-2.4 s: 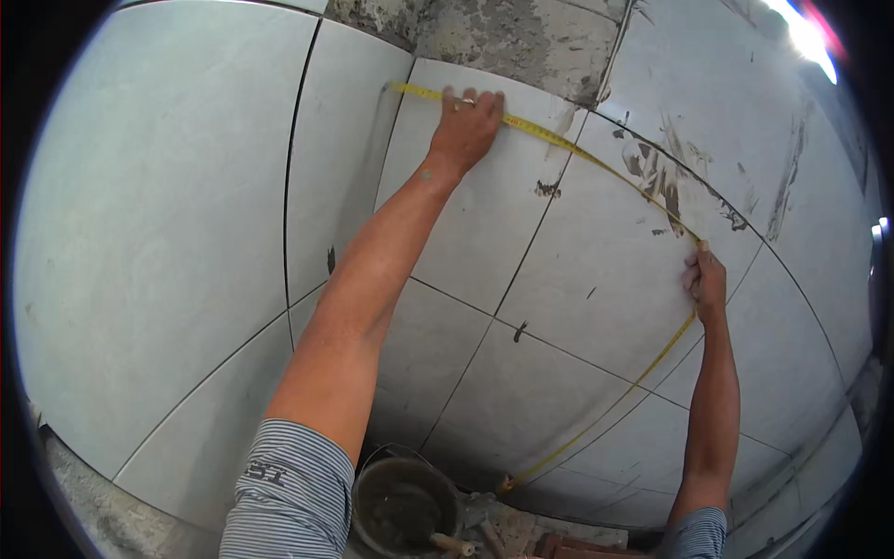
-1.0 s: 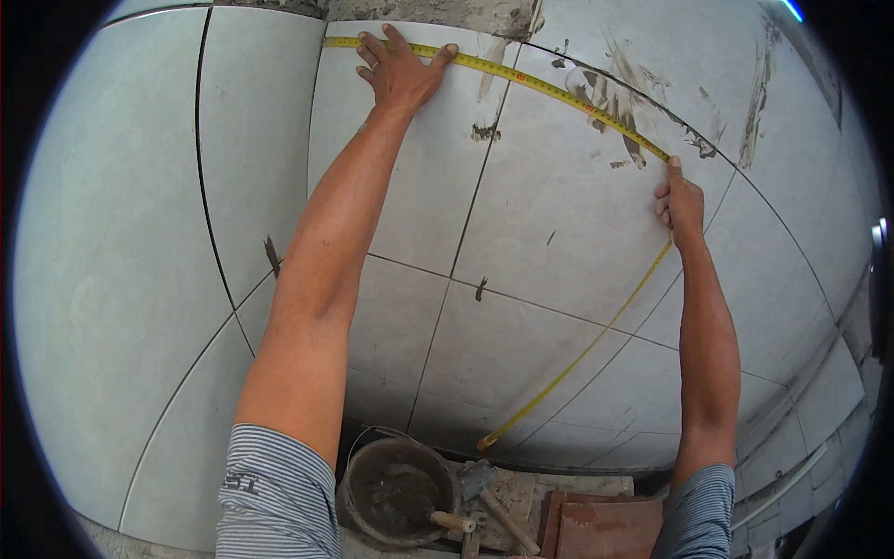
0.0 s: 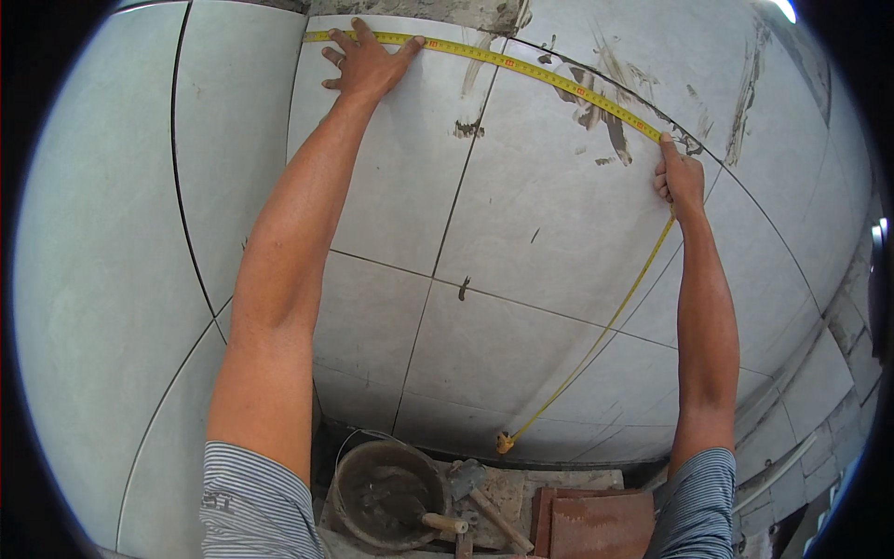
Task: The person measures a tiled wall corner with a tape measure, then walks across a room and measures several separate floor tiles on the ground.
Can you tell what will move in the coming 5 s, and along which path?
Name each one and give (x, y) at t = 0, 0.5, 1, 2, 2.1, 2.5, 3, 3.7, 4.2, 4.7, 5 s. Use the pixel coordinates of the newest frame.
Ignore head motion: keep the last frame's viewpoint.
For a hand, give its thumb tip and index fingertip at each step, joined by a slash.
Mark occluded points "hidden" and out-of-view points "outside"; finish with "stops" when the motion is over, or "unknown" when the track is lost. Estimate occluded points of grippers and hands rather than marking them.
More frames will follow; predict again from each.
left hand: (423, 45)/(351, 23) (418, 45)/(392, 26) (420, 41)/(390, 26) (401, 36)/(379, 32) (400, 37)/(377, 33) (403, 38)/(377, 33) (399, 39)/(377, 32) (474, 51)/(468, 44) (492, 51)/(485, 45) (490, 46)/(479, 47) (488, 49)/(483, 53)

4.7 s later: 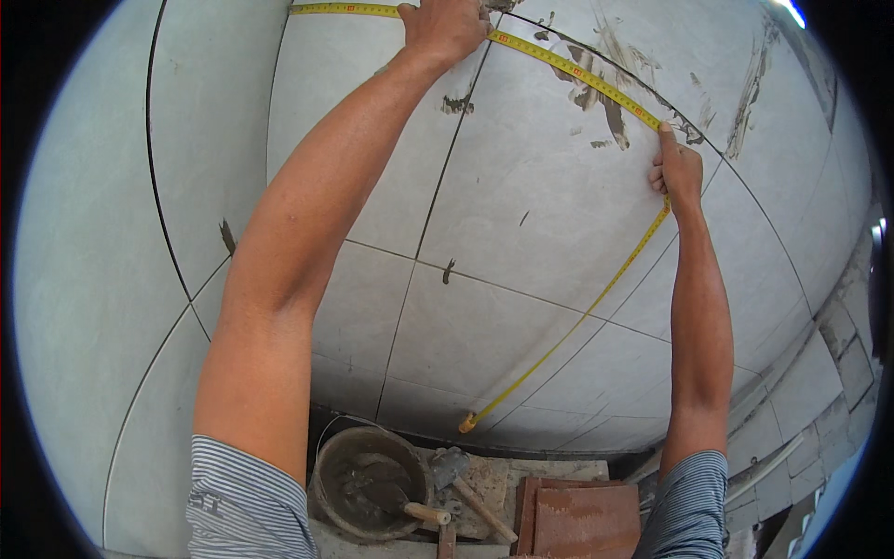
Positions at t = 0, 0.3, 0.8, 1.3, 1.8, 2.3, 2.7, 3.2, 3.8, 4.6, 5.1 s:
yellow tape measure: (626, 102) (625, 102) (624, 101) (619, 98) (618, 96) (618, 96) (622, 98) (620, 97) (619, 97) (624, 130) (505, 233)
left hand: (481, 20)/(471, 21) (479, 23)/(474, 27) (460, 32)/(453, 22) (404, 31)/(383, 10) (407, 35)/(386, 4) (408, 32)/(386, 3) (403, 33)/(381, 3) (391, 30)/(379, 4) (368, 18)/(366, 18) (358, 30)/(358, 20) (296, 78)/(259, 68)
right hand: (664, 126)/(658, 162) (663, 125)/(656, 162) (664, 126)/(657, 162) (665, 124)/(660, 163) (665, 123)/(661, 163) (666, 125)/(662, 164) (664, 122)/(661, 162) (662, 122)/(658, 163) (660, 122)/(655, 161) (677, 177)/(658, 204) (615, 341)/(610, 333)

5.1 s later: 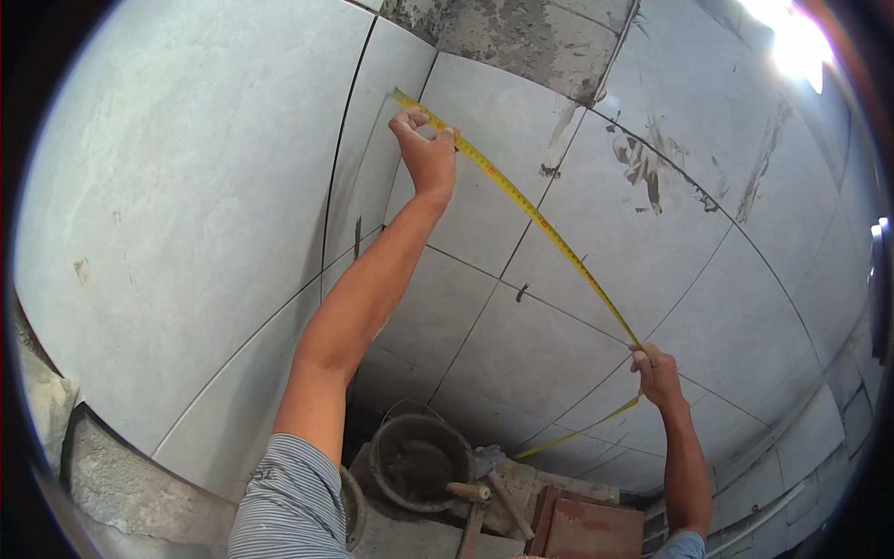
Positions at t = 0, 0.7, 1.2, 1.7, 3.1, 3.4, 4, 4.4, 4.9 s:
yellow tape measure: (576, 261) (477, 304) (315, 287) (341, 188) (409, 269) (400, 268) (364, 264) (344, 266) (316, 283)
left hand: (450, 128)/(422, 112) (472, 80)/(485, 92) (392, 71)/(369, 84) (385, 32)/(372, 34) (394, 23)/(374, 19) (378, 12)/(357, 11) (356, 3)/outside (358, 4)/outside outside
right hand: (638, 351)/(636, 347) (473, 385)/(473, 392) (328, 345)/(328, 363) (359, 220)/(353, 256) (459, 267)/(452, 258) (583, 233)/(598, 217) (592, 239)/(600, 217) unknown

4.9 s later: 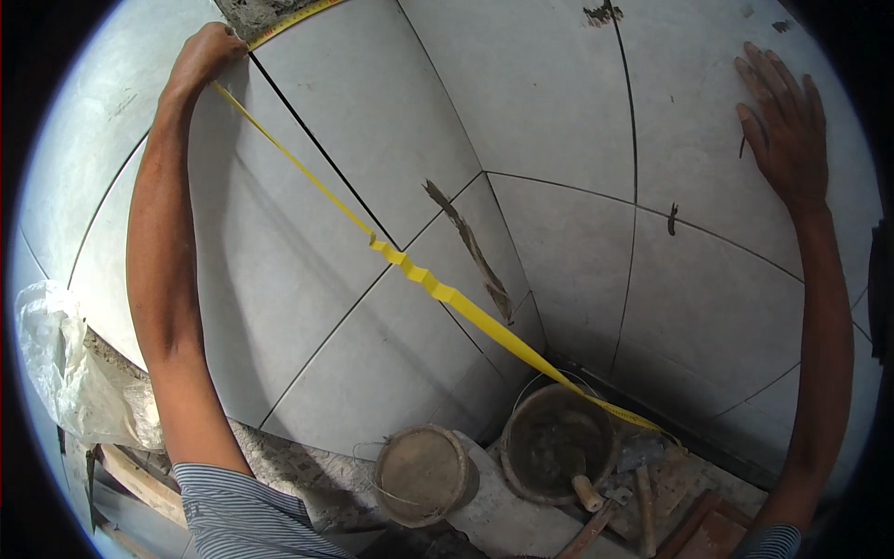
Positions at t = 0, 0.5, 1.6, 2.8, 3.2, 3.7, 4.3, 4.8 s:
yellow tape measure: (405, 264) (403, 271) (430, 398) (503, 440) (556, 361) hidden hidden hidden
left hand: (236, 45)/(229, 49) (245, 45)/(232, 48) (315, 155)/(321, 173) unknown
right hand: (748, 104)/(741, 59) (750, 107)/(743, 65) (742, 133)/(742, 86) (459, 489)/(471, 460) (457, 419)/(474, 418) (726, 34)/outside unknown

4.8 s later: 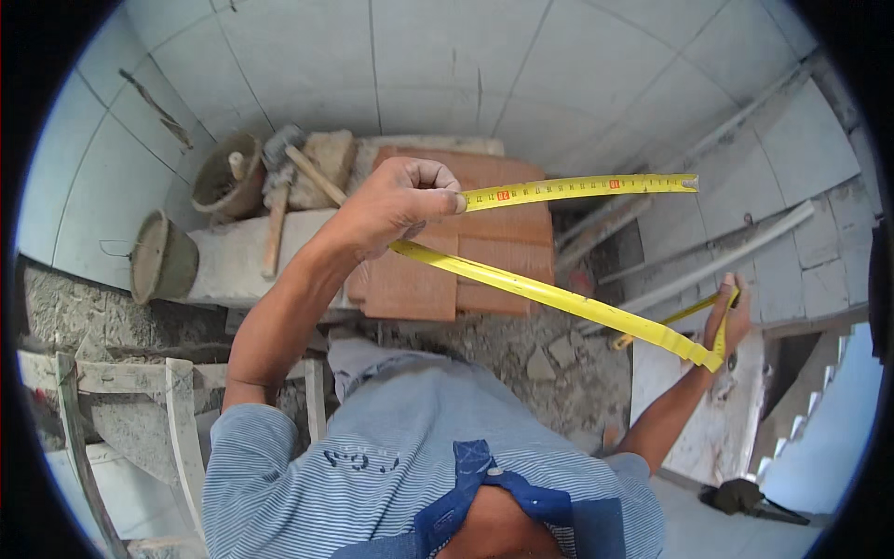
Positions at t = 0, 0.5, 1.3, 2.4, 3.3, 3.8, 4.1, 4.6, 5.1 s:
yellow tape measure: (615, 319) (589, 376) (559, 401) (651, 454) (761, 436) (758, 479) (749, 507) outside outside
left hand: (459, 206)/(445, 207) (500, 287)/(489, 286) (499, 307)/(491, 307) (670, 372)/(667, 371) (785, 385)/(784, 383) (794, 446)/(792, 446) (785, 475)/(785, 477) outside unknown
right hand: (727, 276)/(734, 273) (639, 349)/(643, 347) (578, 405)/(582, 407) (656, 472)/(651, 472) (749, 448)/(741, 449) (749, 483)/(744, 483) (731, 516)/(728, 515) outside outside

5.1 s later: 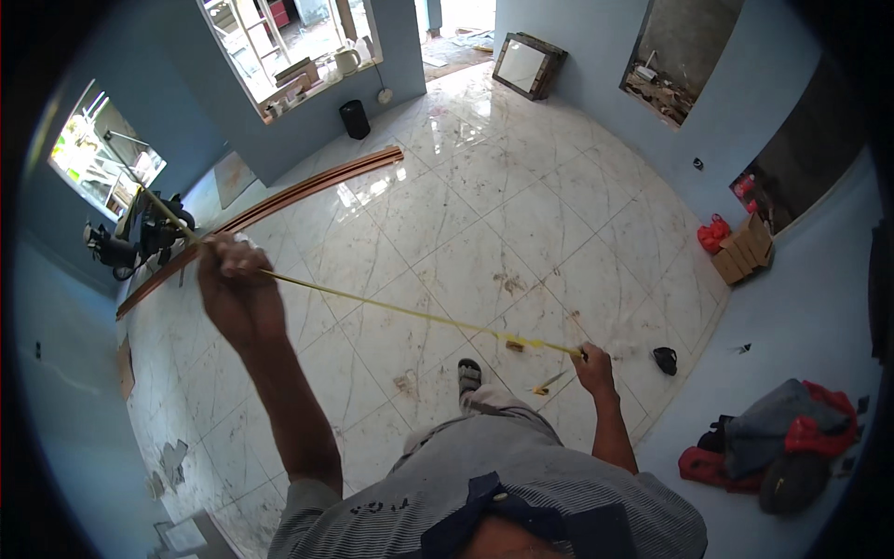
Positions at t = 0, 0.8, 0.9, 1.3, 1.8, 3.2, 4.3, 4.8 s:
yellow tape measure: (447, 321) (404, 91) (410, 73) (420, 54) (444, 30) outside outside outside
left hand: (197, 254)/(207, 248) (279, 32)/(280, 34) (290, 16)/(289, 19) (316, 8)/(315, 11) outside outside outside outside
right hand: (571, 355)/(579, 355) (561, 188)/(563, 195) (565, 172)/(567, 180) (559, 135)/(562, 140) (513, 59)/(516, 62) outside outside outside

